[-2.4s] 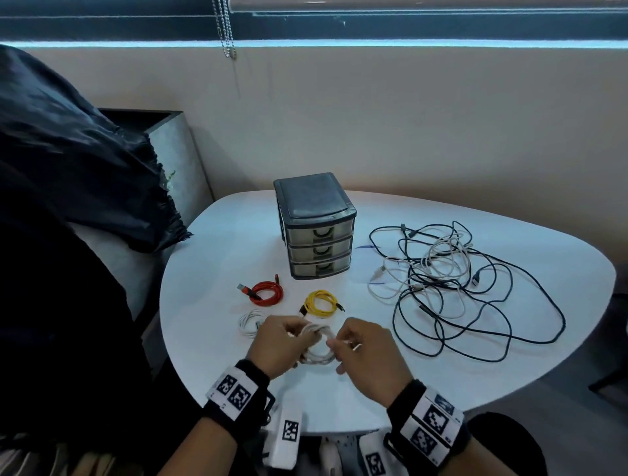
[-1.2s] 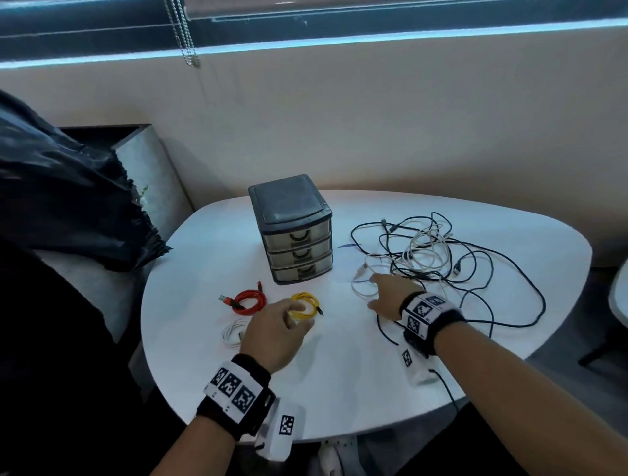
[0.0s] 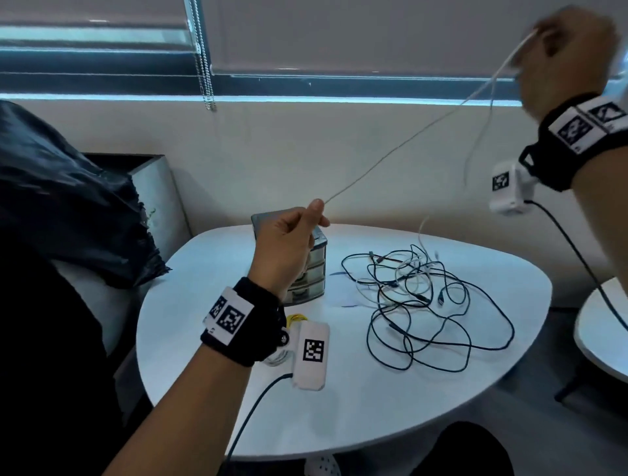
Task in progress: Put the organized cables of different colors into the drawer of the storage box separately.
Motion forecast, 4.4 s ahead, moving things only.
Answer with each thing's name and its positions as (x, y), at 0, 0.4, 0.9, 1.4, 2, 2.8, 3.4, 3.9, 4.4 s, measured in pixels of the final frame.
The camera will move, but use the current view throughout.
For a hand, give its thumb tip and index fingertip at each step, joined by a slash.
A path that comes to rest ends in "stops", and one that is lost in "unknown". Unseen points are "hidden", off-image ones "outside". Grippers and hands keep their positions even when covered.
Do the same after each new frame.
pinkish-white cable: (432, 126) (363, 244) (337, 226) (351, 259) (349, 263) (335, 250) (316, 263) (329, 283) (344, 291)
left hand: (318, 203)/(327, 230) (326, 233)/(340, 249) (283, 207)/(292, 218) (337, 260)/(347, 281) (345, 250)/(366, 263) (326, 232)/(357, 236) (309, 243)/(336, 253) (299, 259)/(297, 286) (330, 243)/(332, 271)
right hand: (538, 33)/(518, 47) (450, 159)/(431, 146) (364, 252)/(354, 249) (363, 240)/(364, 252) (355, 248)/(351, 261) (360, 263)/(352, 274) (341, 291)/(336, 310) (364, 247)/(360, 268) (330, 263)/(320, 260)

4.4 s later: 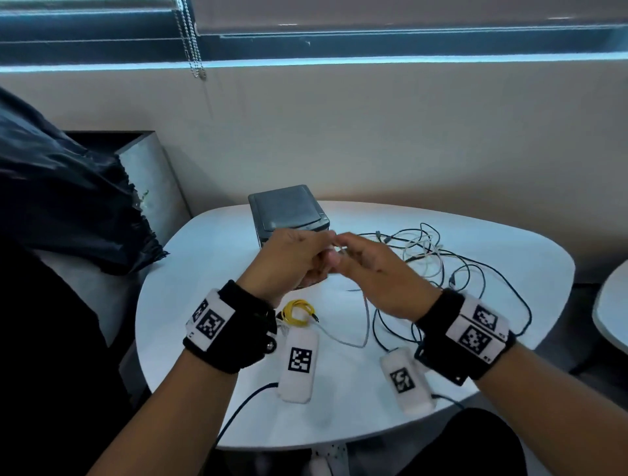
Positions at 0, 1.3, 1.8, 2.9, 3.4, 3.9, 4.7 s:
pinkish-white cable: (345, 285) (332, 318) (319, 305) (326, 323) (327, 323) (345, 295) (336, 316)
left hand: (330, 229)/(333, 261) (336, 302)/(331, 347) (306, 264)/(322, 295) (305, 280)/(327, 317) (304, 287)/(334, 319) (314, 300)/(321, 291) (326, 328)/(312, 283)
right hand: (330, 252)/(319, 248) (330, 300)/(337, 320) (336, 288)/(319, 281) (333, 311)/(323, 300) (339, 306)/(326, 297) (359, 283)/(350, 277) (352, 305)/(338, 296)

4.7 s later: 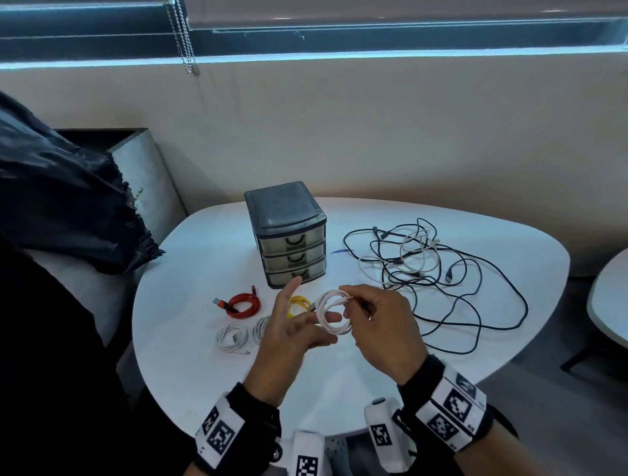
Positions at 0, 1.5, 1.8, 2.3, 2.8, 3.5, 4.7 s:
pinkish-white cable: (335, 311) (325, 330) (321, 329) (315, 312) (331, 309) (317, 323) (326, 331)
left hand: (324, 323)/(310, 279) (335, 319)/(336, 301) (328, 322)/(335, 302) (313, 298)/(325, 292) (321, 295)/(327, 275) (322, 314)/(319, 326) (321, 330)/(330, 314)
right hand: (350, 300)/(336, 292) (345, 304)/(339, 302) (341, 313)/(338, 317) (320, 307)/(320, 304) (324, 316)/(327, 306) (330, 327)/(325, 317) (342, 321)/(351, 321)

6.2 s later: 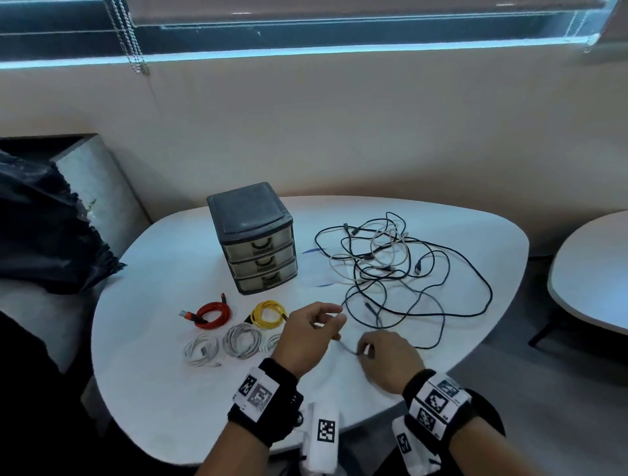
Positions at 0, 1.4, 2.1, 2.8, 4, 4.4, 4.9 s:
white USB cable: (385, 253) (403, 60) (403, 83) (531, 86) (307, 340) (262, 405) (292, 375)
left hand: (341, 315)/(342, 312) (355, 331)/(354, 334) (339, 312)/(339, 317) (327, 319)/(342, 346) (263, 312)/(268, 346) (245, 321)/(264, 336) (278, 357)/(299, 377)
right hand: (359, 351)/(355, 354) outside outside outside (308, 316)/(298, 319) (275, 407)/(270, 424) (317, 338)/(313, 342)

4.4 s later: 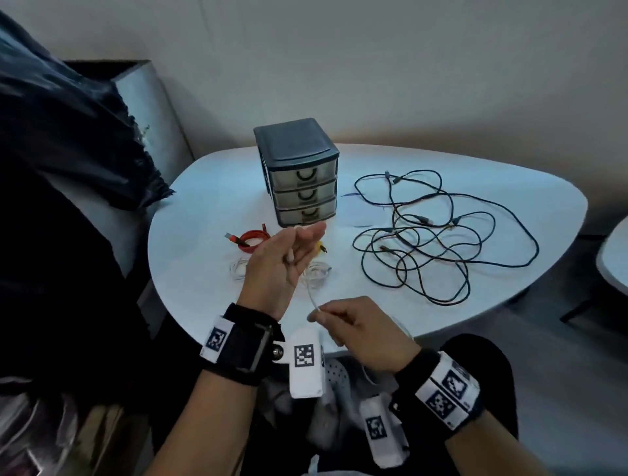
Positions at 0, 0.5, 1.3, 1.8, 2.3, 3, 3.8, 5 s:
white USB cable: (312, 294) (341, 271) (356, 276) (293, 285) (347, 280) (315, 285) (353, 289) (329, 313)
left hand: (294, 233)/(313, 243) (326, 260)/(347, 276) (337, 283)/(350, 308) (276, 239)/(300, 244) (329, 279)/(352, 297) (306, 267)/(324, 286) (297, 249)/(313, 275) (317, 306)/(328, 336)
right hand: (317, 310)/(311, 324) (360, 258)/(355, 262) (377, 243)/(372, 248) (311, 354)/(318, 365) (371, 256)/(365, 265) (321, 331)/(321, 342) (431, 256)/(426, 244) (347, 292)/(344, 304)

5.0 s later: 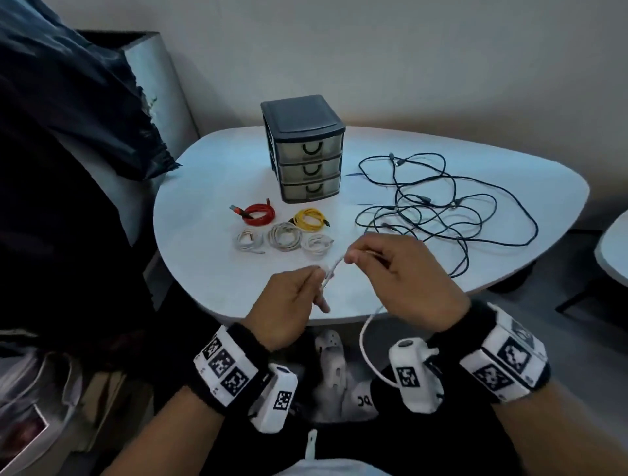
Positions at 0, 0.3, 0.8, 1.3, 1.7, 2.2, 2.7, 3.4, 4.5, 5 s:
white USB cable: (332, 272) (312, 255) (334, 265) (291, 246) (334, 269) (321, 273) (336, 270) (341, 270) (346, 280) (335, 250)
left hand: (320, 267)/(330, 295) (291, 228)/(322, 234) (322, 257)/(329, 287) (272, 213)/(296, 218) (322, 236)/(340, 274) (311, 234)/(334, 257) (323, 234)/(334, 264) (331, 236)/(340, 269) (338, 285)/(336, 284) (312, 234)/(314, 237)
right hand: (349, 250)/(347, 262) (335, 278)/(329, 291) (350, 254)/(346, 265) (313, 306)/(315, 320) (340, 236)/(336, 247) (340, 254)/(329, 252) (343, 260)/(340, 263) (341, 256)/(334, 265) (347, 263)/(346, 268) (346, 237)/(350, 240)

